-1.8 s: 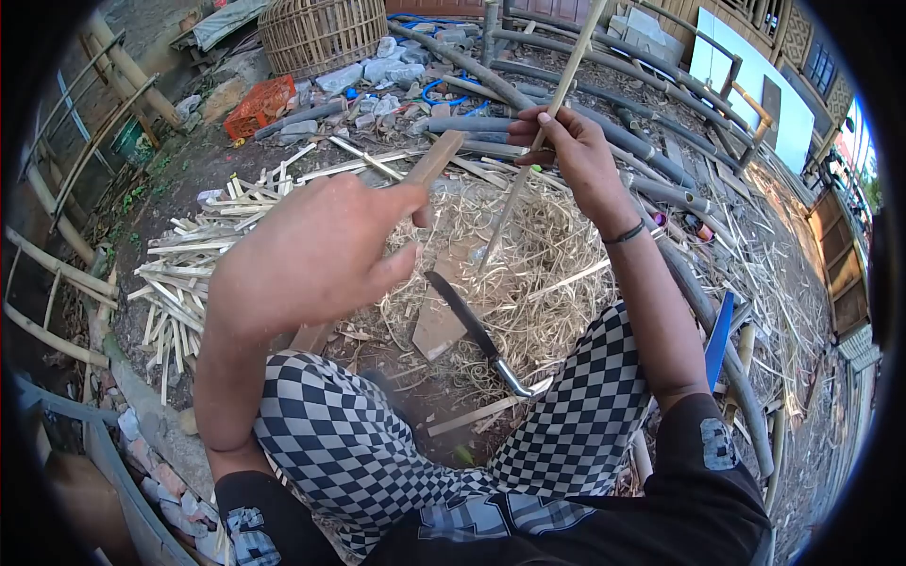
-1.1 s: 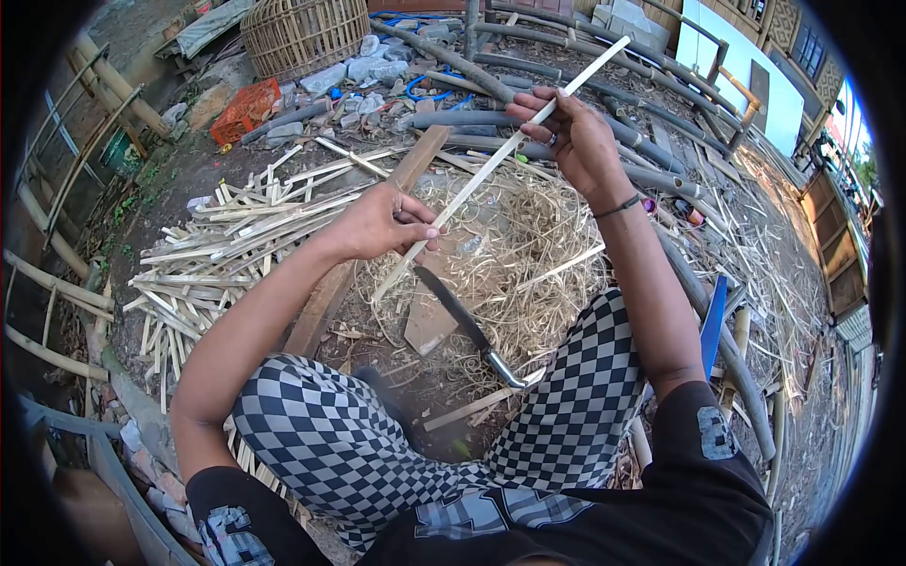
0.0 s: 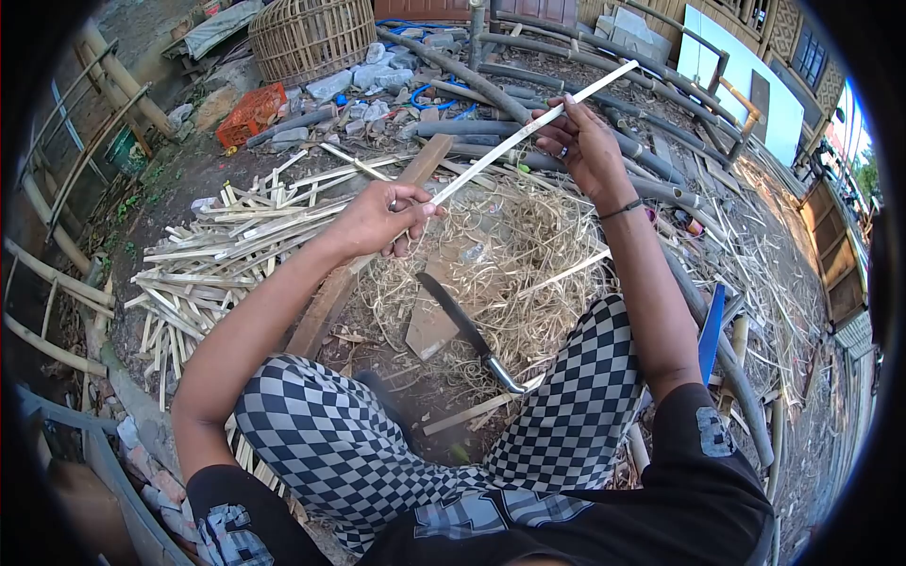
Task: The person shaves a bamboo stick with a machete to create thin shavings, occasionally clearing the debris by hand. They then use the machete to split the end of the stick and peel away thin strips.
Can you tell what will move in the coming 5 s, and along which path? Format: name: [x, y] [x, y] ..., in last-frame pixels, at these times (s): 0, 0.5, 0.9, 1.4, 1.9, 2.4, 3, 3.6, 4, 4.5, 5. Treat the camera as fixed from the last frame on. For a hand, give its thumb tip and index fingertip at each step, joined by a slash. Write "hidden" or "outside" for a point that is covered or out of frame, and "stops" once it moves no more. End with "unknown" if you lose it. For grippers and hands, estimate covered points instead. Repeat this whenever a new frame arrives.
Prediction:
thin bamboo stick: [501, 149] [495, 169] [443, 202] [398, 203] [363, 134] [362, 144] [483, 143] [494, 140] [491, 140] [490, 140] [462, 139]
left hand: [433, 205]/[434, 212] [455, 188]/[471, 150] [460, 215]/[467, 210] [378, 204]/[370, 195] [362, 145]/[377, 157] [367, 137]/[381, 139] [183, 94]/[275, 67] unknown
right hand: [573, 95]/[551, 99] [501, 123]/[484, 132] [467, 164]/[455, 171] [495, 213]/[494, 226] [470, 340]/[474, 316] [446, 321]/[461, 299] [474, 186]/[473, 210] [489, 177]/[488, 200] [486, 172]/[486, 196] [485, 173]/[485, 195] [463, 178]/[451, 208]

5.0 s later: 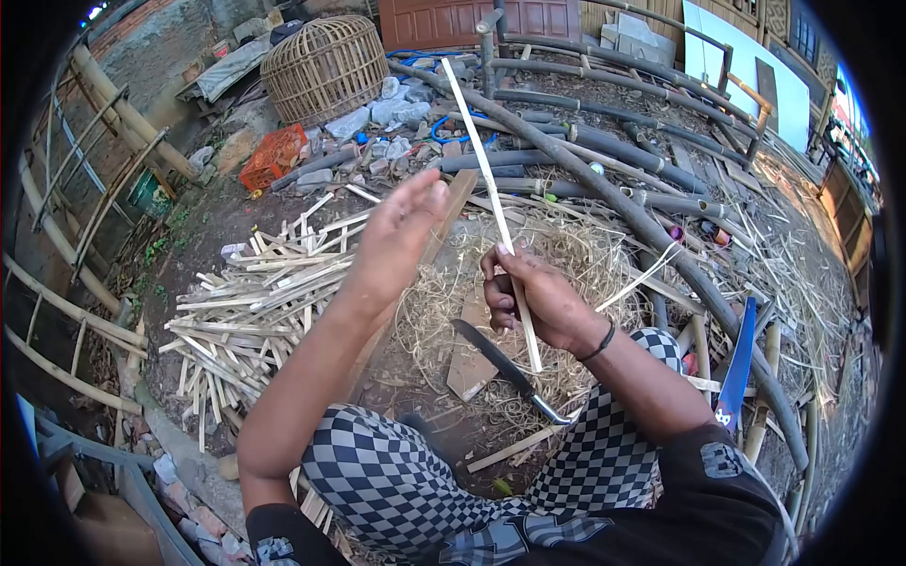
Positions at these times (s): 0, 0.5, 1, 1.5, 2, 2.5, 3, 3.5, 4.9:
thin bamboo stick: [495, 201] [425, 160] [425, 150] [405, 175] [405, 160] [456, 205] [451, 219] [480, 223] [496, 196]
machete: [511, 372] [508, 374] [501, 369] [502, 350] [557, 159] [628, 162] [610, 152] [552, 183] [542, 169]
left hand: [435, 183]/[443, 181] [429, 165]/[454, 166] [418, 164]/[439, 175] [401, 185]/[420, 197] [374, 224]/[384, 244] [385, 256]/[368, 288] [392, 263]/[367, 291] [411, 267]/[384, 296] [429, 240]/[398, 272]
right hand: [500, 242]/[490, 273] [478, 359]/[491, 338] [497, 381]/[509, 351] [494, 356]/[509, 345] [563, 157]/[548, 180] [634, 145]/[609, 171] [609, 154]/[593, 175] [564, 189]/[556, 197] [553, 180]/[545, 195]

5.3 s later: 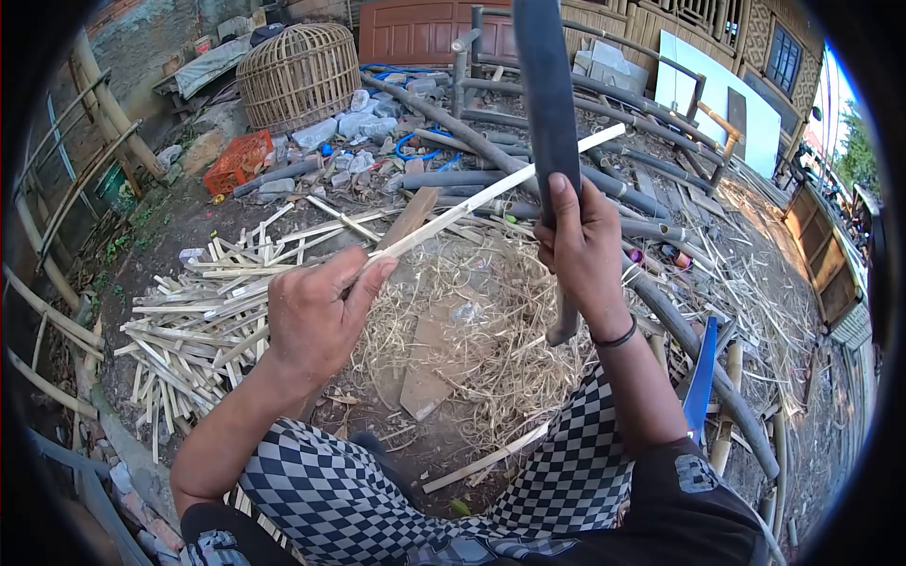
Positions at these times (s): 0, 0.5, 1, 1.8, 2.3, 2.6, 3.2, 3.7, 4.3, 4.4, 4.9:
thin bamboo stick: [456, 212] [446, 216] [464, 203] [402, 197] [426, 204] [434, 212] [416, 231] [424, 218] [418, 221] [424, 220] [416, 213]
machete: [558, 158] [485, 199] [501, 183] [584, 160] [584, 165] [576, 154] [567, 152] [587, 140] [606, 144] [576, 146] [563, 149]
left hand: [391, 260]/[358, 287] [386, 257]/[355, 282] [404, 253]/[373, 268] [343, 249]/[330, 277] [352, 259]/[336, 289] [360, 264]/[340, 291] [356, 270]/[331, 291] [354, 258]/[327, 282] [344, 259]/[318, 282] [350, 260]/[324, 283] [345, 255]/[316, 276]
right hand: [538, 184]/[527, 208] [497, 214]/[490, 227] [507, 202]/[493, 217] [582, 170]/[578, 167] [589, 159]/[553, 166] [582, 158]/[553, 182] [571, 162]/[554, 183] [583, 154]/[563, 179] [589, 156]/[574, 177] [564, 169]/[553, 192] [564, 161]/[549, 189]

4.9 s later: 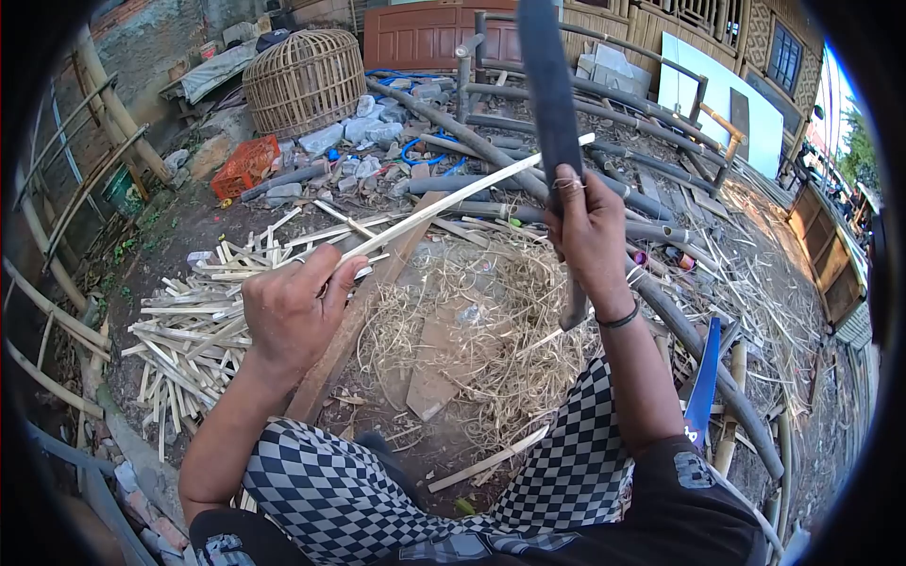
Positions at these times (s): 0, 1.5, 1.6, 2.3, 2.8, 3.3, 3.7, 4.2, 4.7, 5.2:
thin bamboo stick: [422, 215] [416, 219] [421, 212] [438, 218] [446, 211] [447, 216] [457, 220] [451, 208] stops
machete: [562, 153] [467, 198] [503, 172] [455, 201] [491, 183] [472, 219] [506, 202] [544, 170] [524, 166] [490, 185]
left hand: [355, 254]/[327, 274] [370, 248]/[342, 260] [375, 245]/[345, 259] [392, 248]/[361, 259] [395, 246]/[368, 257] [383, 258]/[376, 249] [357, 288]/[359, 313] [347, 273]/[333, 285] [368, 263]/[349, 278] [366, 259]/[347, 275]
right hand: [563, 164]/[549, 191] [477, 206]/[474, 231] [491, 197]/[482, 222] [470, 213]/[467, 240] [480, 203]/[476, 237] [475, 214]/[461, 216] [500, 199]/[489, 202] [545, 172]/[531, 200] [508, 184]/[504, 213] [499, 188]/[493, 219]

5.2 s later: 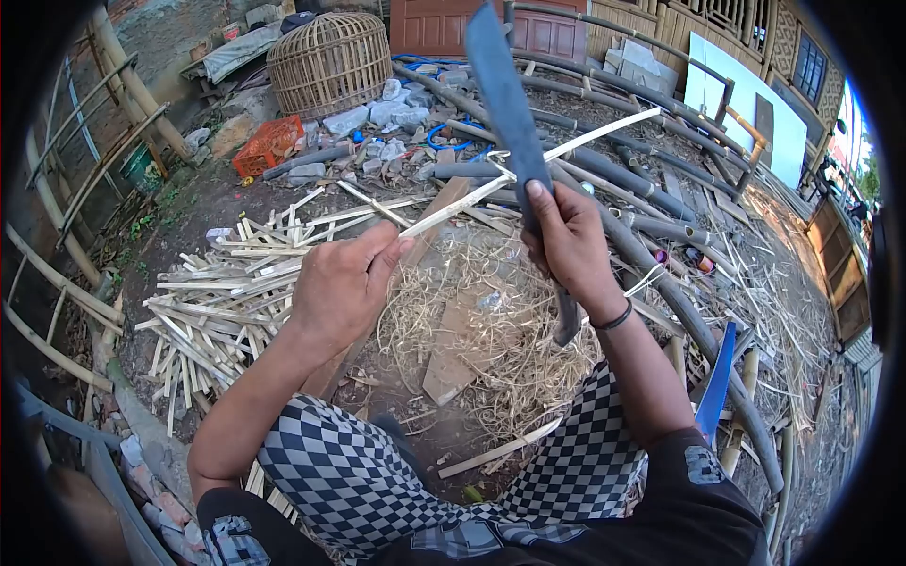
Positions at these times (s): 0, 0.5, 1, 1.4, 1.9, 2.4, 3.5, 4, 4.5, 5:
thin bamboo stick: [488, 188] [485, 197] [497, 183] [498, 176] [499, 201] [500, 198] [509, 177] [510, 185] stops
machete: [528, 170] [501, 186] [540, 164] [585, 148] [589, 152] [566, 163] [570, 151] [543, 166] [533, 168] [501, 185]
left hand: [401, 236]/[380, 252] [408, 236]/[387, 250] [411, 236]/[390, 249] [395, 237]/[370, 263] [401, 249]/[364, 276] [399, 250]/[363, 275] [406, 238]/[366, 268] [424, 239]/[384, 268] [411, 238]/[373, 267] [431, 236]/[389, 263]
right hand: [538, 174]/[529, 204] [515, 191]/[510, 219] [521, 184]/[514, 218] [584, 158]/[569, 189] [588, 169]/[584, 187] [576, 169]/[576, 193] [574, 164]/[566, 178] [549, 180]/[546, 200] [542, 174]/[535, 198] [503, 201]/[506, 225]

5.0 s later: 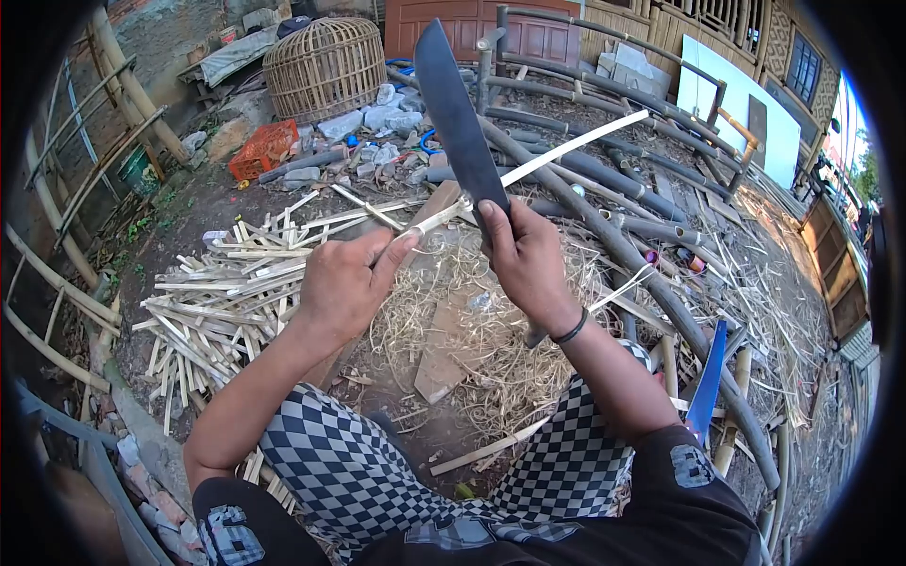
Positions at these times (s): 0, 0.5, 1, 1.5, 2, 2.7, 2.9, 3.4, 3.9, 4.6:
thin bamboo stick: [490, 188] [499, 169] [502, 181] [512, 200] [521, 199] [514, 201] [514, 201] [517, 200] [501, 191] [474, 209]
machete: [481, 185] [486, 173] [543, 177] [551, 189] [563, 187] [559, 188] [561, 188] [562, 187] [567, 178] [572, 169]
left hand: [415, 233]/[377, 259] [419, 222]/[384, 249] [416, 238]/[397, 258] [421, 263]/[420, 263] [408, 257]/[412, 267] [398, 266]/[391, 255] [402, 263]/[396, 253] [402, 255]/[405, 260] [401, 257]/[396, 275] [381, 260]/[357, 281]
right hand: [483, 201]/[487, 223] [492, 191]/[485, 211] [536, 172]/[527, 198] [511, 199]/[527, 199] [525, 188]/[539, 195] [527, 189]/[533, 193] [527, 189]/[536, 195] [527, 187]/[540, 196] [551, 171]/[549, 190] [576, 167]/[574, 183]

